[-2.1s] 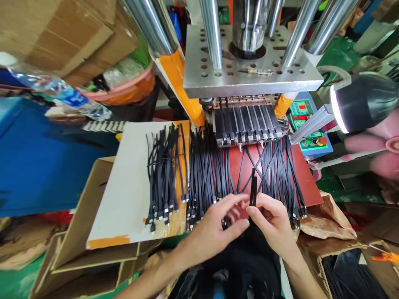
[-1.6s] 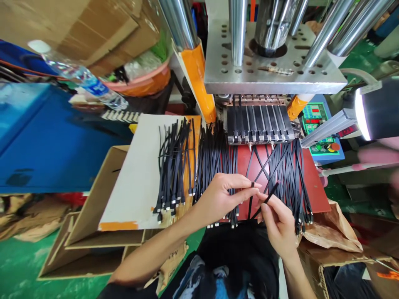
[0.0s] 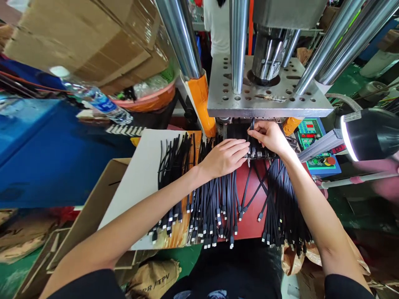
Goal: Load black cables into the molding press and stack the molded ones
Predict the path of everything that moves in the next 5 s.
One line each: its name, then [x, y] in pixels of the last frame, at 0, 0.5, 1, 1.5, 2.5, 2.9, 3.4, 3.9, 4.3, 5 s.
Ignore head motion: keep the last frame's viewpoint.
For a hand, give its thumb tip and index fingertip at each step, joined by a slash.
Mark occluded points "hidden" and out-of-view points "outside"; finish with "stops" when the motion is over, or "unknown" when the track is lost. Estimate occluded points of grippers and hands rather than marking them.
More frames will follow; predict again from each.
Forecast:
pair of black flat cables: hidden hidden hidden hidden hidden hidden hidden [270, 244] [269, 211] [266, 221]
left hand: [245, 158]/[251, 150] [248, 157]/[251, 150] [254, 166]/[255, 148] [252, 137]/[251, 123] [245, 124]/[254, 119] [215, 189]/[209, 196] [237, 205]/[226, 214] [274, 233]/[267, 245] [266, 221]/[267, 209] [273, 210]/[269, 223]
right hand: [246, 131]/[252, 136] [248, 133]/[250, 131] [262, 135]/[254, 127] [257, 128]/[250, 119] [259, 132]/[253, 120] [275, 197]/[280, 203] [283, 197]/[285, 198] [261, 247]/[269, 262] [257, 224]/[261, 243] [259, 221]/[263, 236]

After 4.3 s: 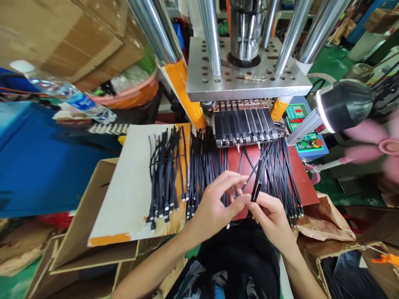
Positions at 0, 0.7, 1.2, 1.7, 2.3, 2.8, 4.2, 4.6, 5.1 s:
pair of black flat cables: [256, 189] [251, 197] [252, 131] [250, 124] [253, 125] [249, 124] stops
black flat cable: hidden hidden hidden hidden hidden hidden [226, 179] [240, 179] [247, 195]
black flat cable: hidden hidden hidden hidden hidden hidden [277, 181] [260, 185] [252, 179]
left hand: [253, 198]/[254, 188] [258, 187]/[256, 199] [244, 115]/[243, 120] [246, 146]/[252, 137] [257, 151]/[257, 132] [251, 115]/[248, 108] [226, 173]/[223, 177] [241, 196]/[238, 201] [253, 193]/[248, 202]
right hand: [247, 203]/[252, 220] [248, 200]/[253, 213] [258, 147]/[268, 156] [247, 117]/[256, 125] [266, 129]/[254, 125] [255, 109]/[249, 105] [273, 183]/[269, 194] [257, 192]/[250, 199] [250, 201]/[250, 210]

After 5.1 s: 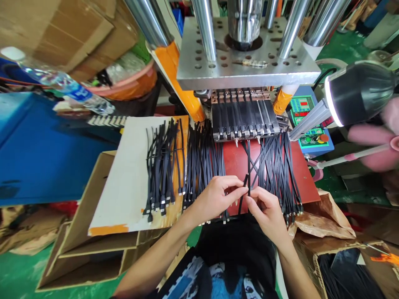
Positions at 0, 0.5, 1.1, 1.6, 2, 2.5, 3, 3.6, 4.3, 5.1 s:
black flat cable: [243, 191] [243, 188] [241, 268] [244, 197] [250, 186] [254, 187] [249, 188] [246, 185] [261, 116] [261, 113]
black flat cable: [249, 174] [248, 188] [231, 166] hidden hidden hidden hidden hidden hidden hidden
black flat cable: hidden hidden hidden [275, 170] [255, 195] [258, 187] [254, 188] [249, 185] [268, 116] [268, 113]
left hand: [249, 190]/[245, 198] [248, 187]/[245, 198] [244, 268]/[256, 274] [249, 202]/[246, 213] [258, 183]/[256, 192] [258, 194]/[251, 205] [256, 190]/[248, 200] [257, 187]/[242, 191] [256, 112]/[257, 106] [266, 143]/[269, 126]
right hand: [247, 198]/[246, 206] [245, 207]/[246, 216] [230, 178]/[227, 180] [274, 170]/[275, 176] [254, 214]/[257, 228] [246, 217]/[252, 220] [246, 206]/[246, 214] [244, 201]/[247, 213] [265, 116]/[276, 125] [266, 110]/[266, 103]

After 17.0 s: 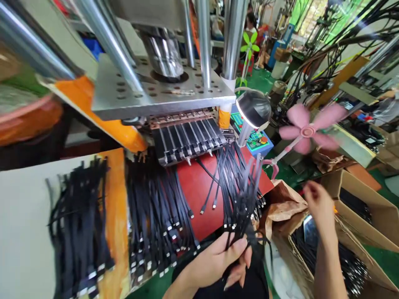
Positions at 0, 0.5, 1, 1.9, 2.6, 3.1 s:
bundle of black cables: [244, 218] [199, 257] [75, 223] stops
pair of black flat cables: hidden hidden hidden [227, 195] [211, 214] [201, 217]
right hand: [312, 186]/[311, 185] [193, 259]/[177, 251] [119, 213]/[129, 202] [227, 208]/[230, 218] [202, 221]/[201, 230] [204, 225]/[201, 236]

